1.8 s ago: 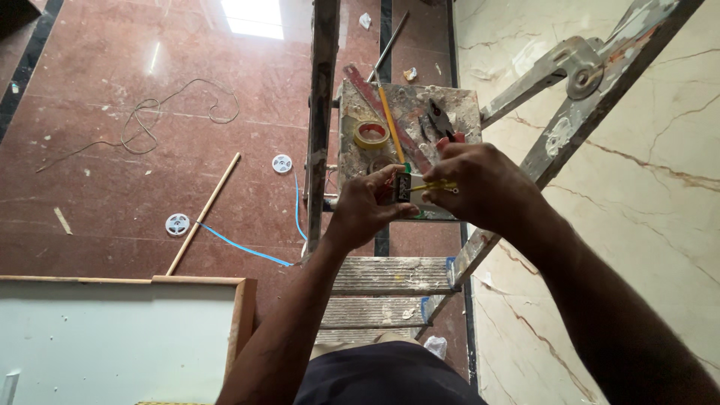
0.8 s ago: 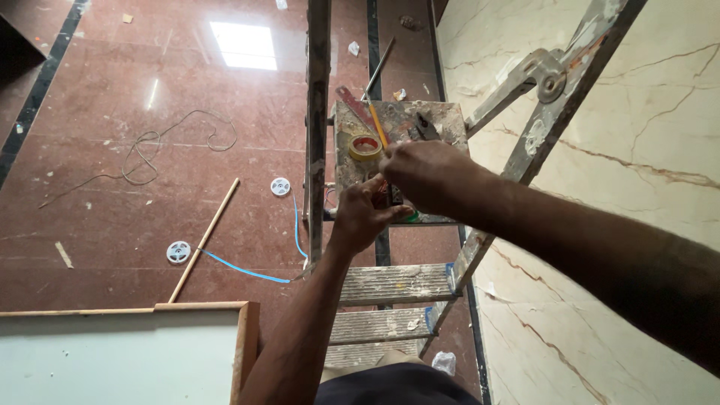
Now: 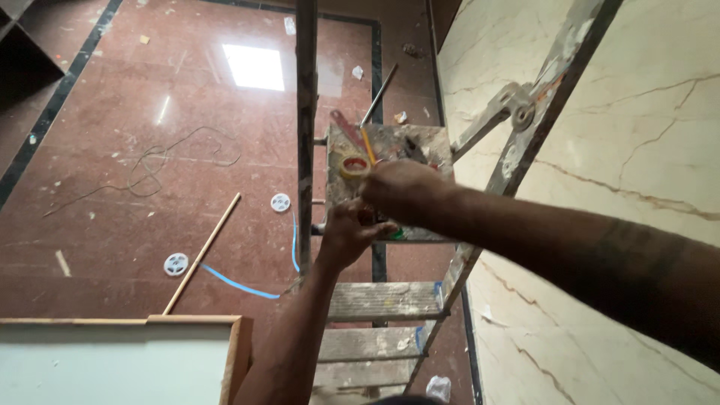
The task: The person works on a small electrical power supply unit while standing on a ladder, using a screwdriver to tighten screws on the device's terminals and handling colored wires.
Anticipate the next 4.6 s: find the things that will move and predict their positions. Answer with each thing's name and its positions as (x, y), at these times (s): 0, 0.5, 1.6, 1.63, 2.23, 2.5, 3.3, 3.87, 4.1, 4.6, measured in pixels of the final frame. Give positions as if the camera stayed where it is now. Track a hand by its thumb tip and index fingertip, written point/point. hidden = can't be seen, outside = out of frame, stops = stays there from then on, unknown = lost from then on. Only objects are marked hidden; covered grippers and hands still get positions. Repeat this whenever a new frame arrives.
white perforated power supply: hidden hidden (365, 213) (365, 213) (364, 211) (369, 209) (370, 213) (374, 214) (374, 211) (388, 210)
yellow tester screwdriver: hidden hidden hidden hidden hidden hidden hidden (375, 197) (385, 198) (407, 200)
left hand: (395, 231)/(383, 204) (394, 226)/(386, 199) (388, 227)/(378, 201) (388, 227)/(378, 201) (387, 225)/(378, 196) (386, 223)/(376, 195) (384, 219)/(379, 196) (390, 229)/(376, 200) stops
right hand: (380, 202)/(383, 197) (381, 209)/(379, 208) (370, 209)/(374, 204) (368, 208)/(372, 205) (372, 209)/(382, 209) (385, 205)/(400, 206) (370, 213)/(386, 208) (388, 212)/(396, 212) (393, 209)/(401, 207) (399, 210)/(401, 195)

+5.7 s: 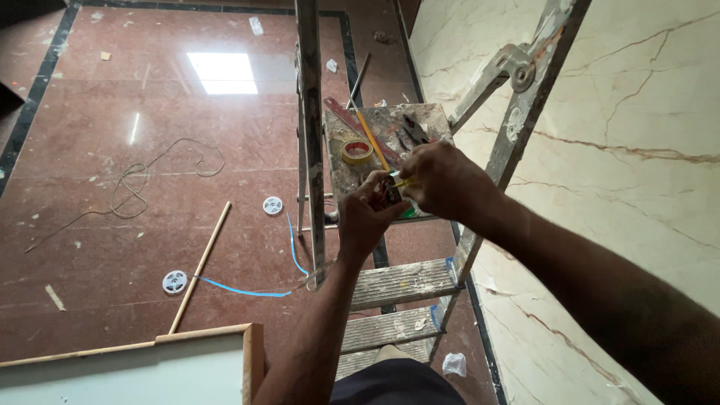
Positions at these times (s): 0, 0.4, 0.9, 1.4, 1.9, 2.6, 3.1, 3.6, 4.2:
left hand: (410, 204)/(391, 176) (410, 206)/(391, 175) (409, 202)/(391, 180) (409, 204)/(391, 175) (409, 202)/(390, 175) (409, 205)/(391, 178) (375, 193)/(372, 181) (375, 202)/(377, 196) (377, 205)/(379, 200)
right hand: (400, 189)/(399, 182) (396, 184)/(398, 184) (396, 188)/(414, 194) (395, 189)/(394, 171) (401, 182)/(409, 180) (418, 193)/(412, 180) (399, 196)/(400, 177) (387, 198)/(376, 178) (387, 199)/(378, 187)

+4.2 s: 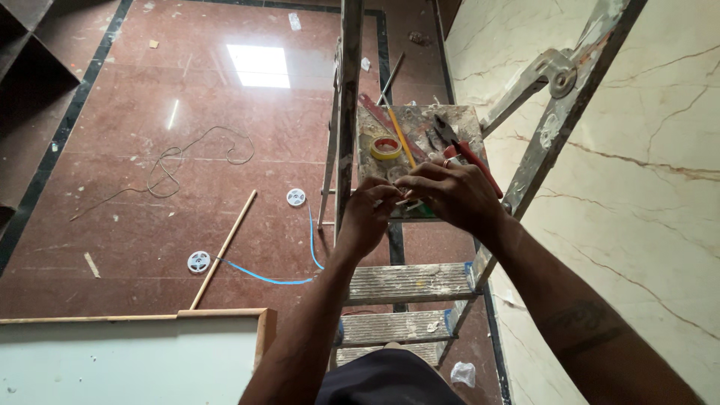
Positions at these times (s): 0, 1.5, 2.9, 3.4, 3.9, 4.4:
white perforated power supply: (409, 196) (437, 178) stops
yellow tester screwdriver: hidden (420, 206) (444, 189) (437, 183) hidden hidden
right hand: (409, 194)/(401, 181) (413, 204)/(415, 199) (424, 202)/(414, 203) (419, 203)/(411, 201) (417, 205)/(413, 186) (412, 201)/(412, 199)

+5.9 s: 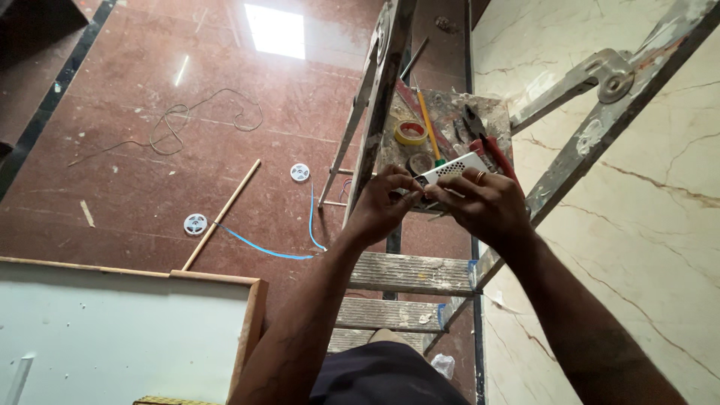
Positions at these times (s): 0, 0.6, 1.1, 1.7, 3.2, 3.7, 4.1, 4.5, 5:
white perforated power supply: (452, 172) (454, 176) (454, 174) (453, 176) (438, 186) stops
yellow tester screwdriver: (439, 216) (458, 186) (440, 213) (448, 201) (455, 192) (454, 180) (454, 176) stops
thin red and black wires: (422, 192) (422, 197) (422, 196) (421, 194) (412, 197) (411, 197) (407, 190) stops
left hand: (421, 195)/(420, 194) (422, 196)/(419, 194) (420, 196)/(419, 194) (420, 195)/(419, 195) (413, 198)/(407, 193) (402, 196)/(403, 197) (404, 193)/(405, 195) (406, 189)/(404, 192) (407, 191)/(405, 189)
right hand: (435, 197)/(429, 191) (442, 186)/(438, 211) (428, 201)/(431, 197) (429, 209)/(433, 183) (434, 216)/(434, 170) (439, 211)/(435, 169) stops

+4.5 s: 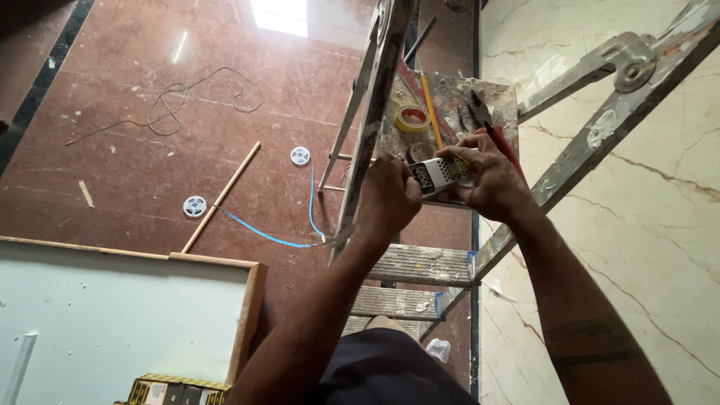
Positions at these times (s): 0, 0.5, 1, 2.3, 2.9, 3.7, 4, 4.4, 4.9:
white perforated power supply: (442, 172) (443, 174) (443, 173) (456, 142) stops
yellow tester screwdriver: (460, 164) (463, 164) (463, 166) (484, 184) (469, 174) (433, 184) (479, 163) (491, 171) (477, 175)
thin red and black wires: (413, 180) (414, 179) (407, 177) (429, 177) stops
left hand: (409, 180)/(406, 183) (410, 182)/(408, 180) (415, 181)/(404, 164) (451, 188)/(426, 148) (447, 182)/(425, 149) (440, 177)/(423, 148) (451, 183)/(424, 150) stops
right hand: (442, 198)/(440, 157) (442, 198)/(440, 157) (440, 201)/(439, 158) (470, 188)/(472, 167) (441, 181)/(449, 157) (431, 185)/(447, 172) (449, 164)/(453, 163) (481, 175)/(480, 151) (461, 177)/(466, 162)

